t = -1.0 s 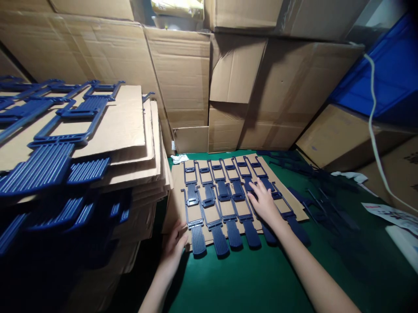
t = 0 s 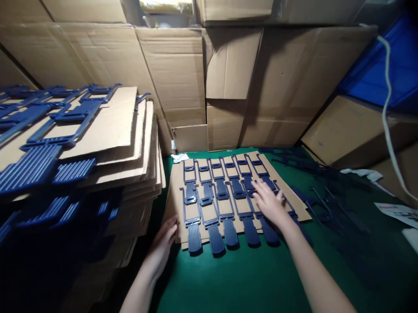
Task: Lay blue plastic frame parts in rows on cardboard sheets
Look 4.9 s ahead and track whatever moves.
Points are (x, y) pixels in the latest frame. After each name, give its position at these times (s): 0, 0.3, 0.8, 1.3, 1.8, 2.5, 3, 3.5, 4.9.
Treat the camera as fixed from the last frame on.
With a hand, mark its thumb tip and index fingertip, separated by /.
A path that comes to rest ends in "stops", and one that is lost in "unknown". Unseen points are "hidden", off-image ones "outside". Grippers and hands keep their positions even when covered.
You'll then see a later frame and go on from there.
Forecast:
cardboard sheet loaded with blue frames: (232, 197) (233, 196) (234, 196) (236, 196) (237, 197) (236, 199) (235, 197) (237, 200) (238, 214)
blue plastic frame part: (259, 210) (262, 207) (262, 207) (262, 207) (262, 207) (262, 207) (262, 207) (262, 207) (268, 228)
left hand: (177, 225)/(177, 218) (175, 222)/(174, 216) (178, 220)/(176, 214) (180, 222)/(177, 216) (179, 226)/(178, 220) (175, 238)/(175, 231) (168, 243)/(174, 235) (171, 243)/(173, 235) (172, 239)/(173, 240)
right hand: (257, 192)/(252, 183) (299, 192)/(297, 191) (298, 192)/(292, 191) (302, 193)/(297, 190) (299, 194)/(294, 192) (301, 197)/(296, 194) (303, 197)/(300, 200) (297, 202)/(298, 204) (311, 223)/(307, 216)

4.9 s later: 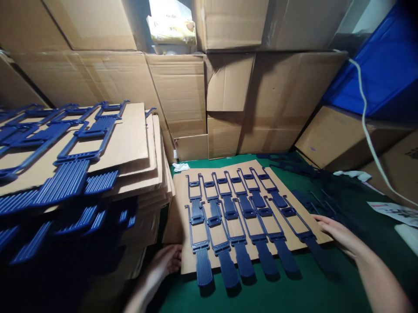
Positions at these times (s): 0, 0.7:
left hand: (182, 247)/(181, 249) (189, 251)/(188, 240)
right hand: (313, 224)/(308, 218) (304, 226)/(300, 218)

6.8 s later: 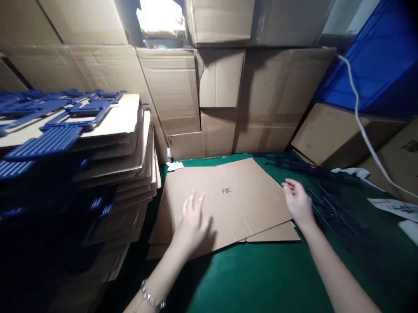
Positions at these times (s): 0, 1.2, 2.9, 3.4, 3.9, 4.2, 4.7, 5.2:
cardboard sheet marked FSC: (223, 203) (231, 218) stops
blue plastic frame part: hidden hidden hidden (214, 205) (185, 201) stops
blue plastic frame part: hidden hidden hidden (288, 211) (310, 215) (290, 219) (221, 205) (210, 202)
left hand: (200, 211)/(195, 195) (175, 215)/(174, 213) (199, 206)/(207, 207) (201, 215)/(202, 212) (188, 218)/(192, 207) (195, 222)/(195, 209) (191, 221)/(192, 208) (197, 228)/(193, 214)
right hand: (284, 189)/(283, 184) (300, 201)/(301, 201) unknown

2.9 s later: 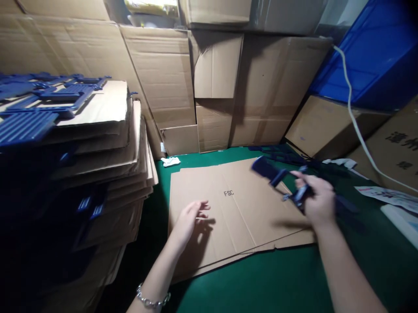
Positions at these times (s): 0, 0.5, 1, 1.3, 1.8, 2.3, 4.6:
blue plastic frame part: hidden (214, 199) (183, 197) (184, 195) (184, 193) stops
blue plastic frame part: hidden (289, 201) (308, 204) (289, 209) (221, 198) (210, 195) (199, 188)
left hand: (199, 200)/(206, 202) (201, 210)/(201, 206) (187, 214)/(190, 202) (194, 217)/(193, 204) (189, 217)/(190, 203) (196, 223)/(192, 209) (214, 226)/(218, 230)

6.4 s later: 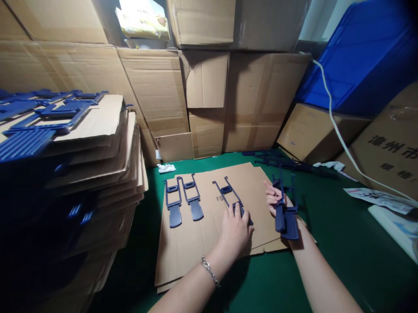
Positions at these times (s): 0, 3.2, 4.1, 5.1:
blue plastic frame part: (232, 200) (206, 194) stops
blue plastic frame part: (280, 200) (220, 189) stops
blue plastic frame part: (291, 207) hidden (257, 199) (240, 188)
left hand: (253, 226)/(246, 209) (231, 208)/(228, 198) (265, 231)/(266, 220) (266, 234)/(260, 219)

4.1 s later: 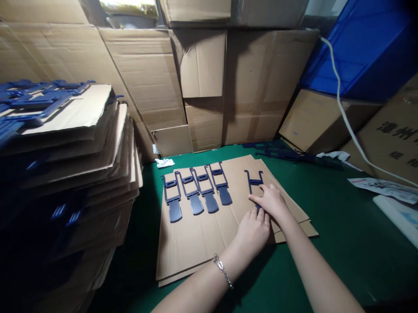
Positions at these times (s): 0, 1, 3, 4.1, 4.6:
blue plastic frame part: (257, 191) (240, 181) (237, 178) stops
blue plastic frame part: hidden hidden hidden (224, 194) (273, 184)
blue plastic frame part: hidden hidden hidden (297, 219) (316, 214)
left hand: (266, 223)/(266, 213) (267, 226)/(260, 211) (265, 228)/(259, 212) (189, 159)/(218, 183) (286, 198)/(278, 189)
right hand: (251, 194)/(259, 186) (241, 186)/(243, 180) unknown

